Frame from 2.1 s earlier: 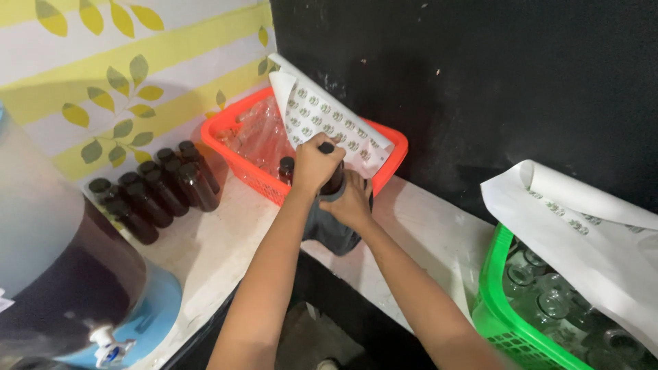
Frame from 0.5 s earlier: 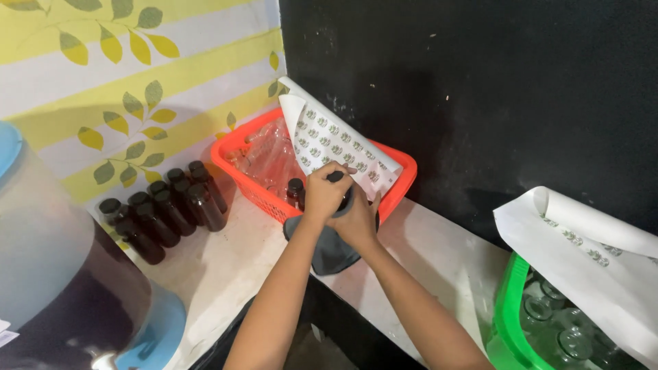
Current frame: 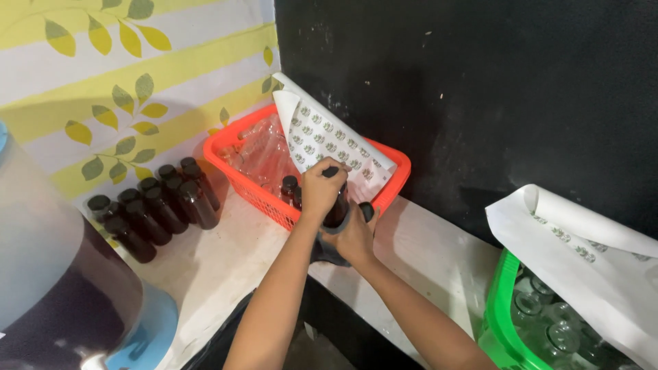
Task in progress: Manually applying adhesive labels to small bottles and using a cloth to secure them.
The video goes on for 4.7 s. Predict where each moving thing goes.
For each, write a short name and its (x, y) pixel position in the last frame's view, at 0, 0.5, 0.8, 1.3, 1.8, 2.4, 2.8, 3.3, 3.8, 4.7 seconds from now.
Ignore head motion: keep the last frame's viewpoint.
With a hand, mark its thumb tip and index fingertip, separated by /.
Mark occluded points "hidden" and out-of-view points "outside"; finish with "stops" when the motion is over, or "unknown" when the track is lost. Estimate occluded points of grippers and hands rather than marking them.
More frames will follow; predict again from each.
black-capped bottle of dark red tea: (336, 203) (337, 192) (333, 197) (333, 201) (337, 175) (336, 193) (336, 197) (337, 184) (336, 200) (336, 199)
left hand: (346, 172)/(348, 171) (350, 178)/(348, 179) (351, 184)/(350, 183) (353, 184)/(355, 180) (348, 158)/(346, 165) (347, 161)/(344, 165) (350, 158)/(346, 164) (348, 169)/(345, 171) (349, 169)/(348, 169) (354, 171)/(352, 171)
right hand: (318, 234)/(347, 199) (312, 205)/(333, 172) (309, 219)/(335, 185) (311, 234)/(338, 202) (319, 188)/(336, 163) (316, 219)/(342, 199) (317, 230)/(346, 201) (309, 203)/(329, 173) (321, 234)/(341, 210) (319, 227)/(339, 206)

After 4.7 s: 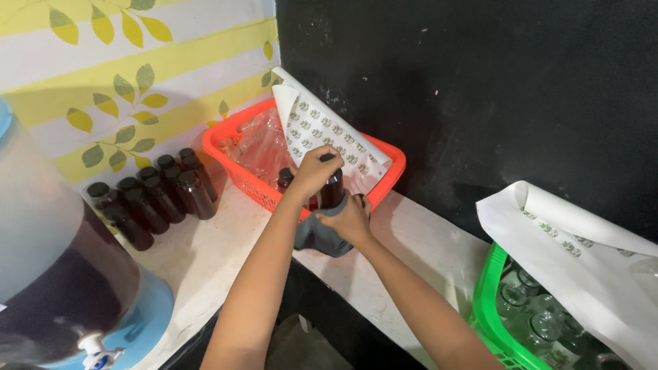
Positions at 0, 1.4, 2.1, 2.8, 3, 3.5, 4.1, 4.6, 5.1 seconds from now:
black-capped bottle of dark red tea: (331, 189) (329, 192) (333, 180) (333, 189) (332, 188) (334, 171) (330, 184) (330, 187) (316, 189)
left hand: (349, 160)/(346, 161) (346, 161)/(348, 157) (348, 166)/(345, 167) (346, 161)/(347, 163) (345, 160)/(346, 162) (348, 165)/(345, 171) (347, 169)/(341, 175) (346, 163)/(348, 162) (316, 160)/(305, 145)
right hand: (314, 218)/(334, 197) (312, 219)/(339, 204) (303, 188)/(336, 167) (314, 212)/(344, 199) (314, 216)/(341, 198) (303, 181)/(329, 162) (305, 196)/(339, 179) (310, 206)/(344, 189) (318, 228)/(338, 191)

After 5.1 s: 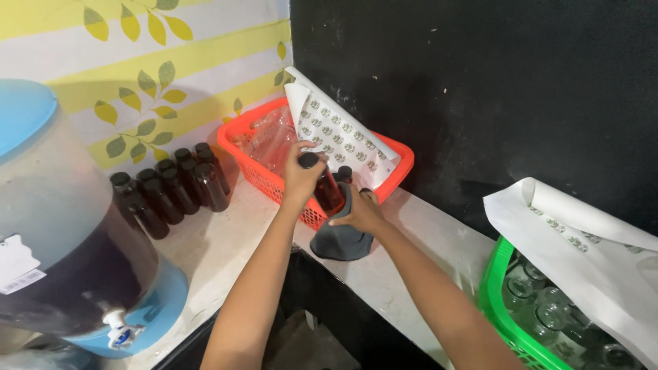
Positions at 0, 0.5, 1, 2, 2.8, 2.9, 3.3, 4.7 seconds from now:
black-capped bottle of dark red tea: (325, 188) (262, 216) (256, 210) (255, 224) stops
dark gray cloth: (340, 235) (350, 236) (349, 228) (354, 241) stops
curled white sheet of printed labels: (336, 129) (336, 129) (328, 122) (377, 98) (398, 148) (391, 146) (388, 151) (376, 153)
left hand: (325, 160)/(315, 145) (263, 190)/(249, 181) (264, 197)/(252, 194) (370, 211)/(354, 205) (373, 196)/(359, 177) (363, 192)/(347, 177) (367, 192)/(348, 186) (360, 191)/(340, 171)
right hand: (326, 226)/(345, 191) (316, 198)/(337, 179) (369, 165)/(375, 159) (451, 120)/(461, 96) (407, 189)/(397, 178) (401, 190)/(393, 178) (401, 195)/(391, 188) (396, 201)/(395, 181)

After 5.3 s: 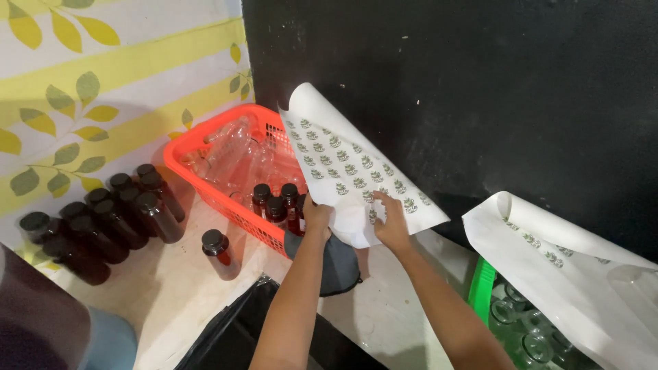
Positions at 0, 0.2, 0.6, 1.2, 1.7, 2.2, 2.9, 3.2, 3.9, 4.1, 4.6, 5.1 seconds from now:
right hand: (379, 220)/(374, 192) (379, 220)/(376, 192) (377, 220)/(376, 186) (375, 221)/(379, 188) (372, 218)/(372, 189) (376, 216)/(377, 181) (375, 214)/(369, 183) (373, 213)/(360, 186) (370, 213)/(354, 177) stops

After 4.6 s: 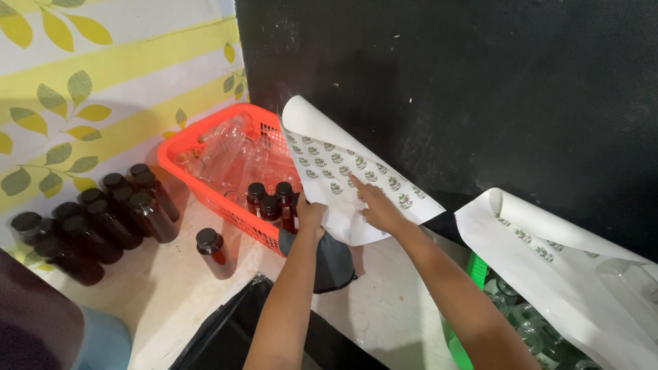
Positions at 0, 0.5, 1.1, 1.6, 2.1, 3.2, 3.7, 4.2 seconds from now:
curled white sheet of printed labels: (350, 173) (349, 173) (351, 172) (347, 154) (306, 105) (291, 147) stops
white label with green tea logo: hidden hidden (368, 211) (410, 186) (401, 197) (323, 218) (325, 220) (330, 237)
left hand: (327, 204)/(306, 186) (328, 205)/(305, 186) (326, 205)/(303, 188) (321, 205)/(293, 191) (330, 182)/(312, 149) (320, 213)/(318, 211) (224, 244)/(182, 247) (232, 257)/(206, 249)
right hand: (362, 213)/(350, 176) (361, 212)/(348, 177) (363, 205)/(364, 204) (405, 175)/(401, 180) (415, 188)/(413, 195) (327, 213)/(331, 207) (325, 215)/(327, 215) (331, 230)/(340, 204)

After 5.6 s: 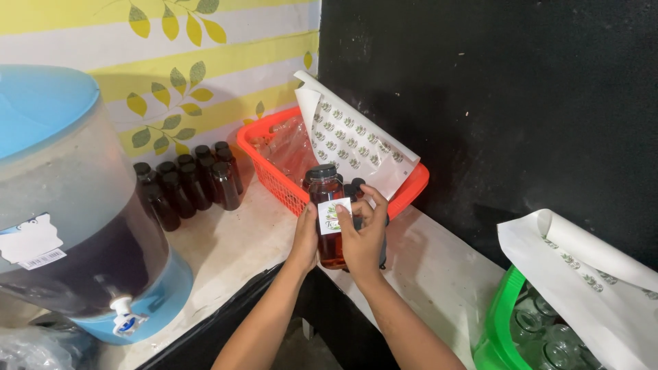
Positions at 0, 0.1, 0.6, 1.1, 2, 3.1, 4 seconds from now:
black-capped bottle of dark red tea: (329, 217) (329, 217) (328, 217) (328, 211) (326, 203) (311, 199) (335, 181)
dark gray cloth: (381, 250) (381, 250) (381, 250) (381, 250) (381, 250) (374, 238) (344, 234)
white label with green tea logo: (334, 216) (334, 216) (331, 216) (331, 211) (329, 204) (318, 199) (343, 188)
left hand: (313, 202)/(327, 191) (313, 201)/(328, 191) (309, 199)/(330, 194) (313, 192)/(333, 193) (294, 189)/(324, 184) (326, 193)/(310, 181) (354, 186)/(338, 167)
right hand: (340, 208)/(362, 187) (339, 206)/(362, 187) (330, 212)/(365, 187) (335, 225)/(350, 192) (310, 243)/(315, 206) (332, 235)/(330, 214) (355, 209)/(349, 196)

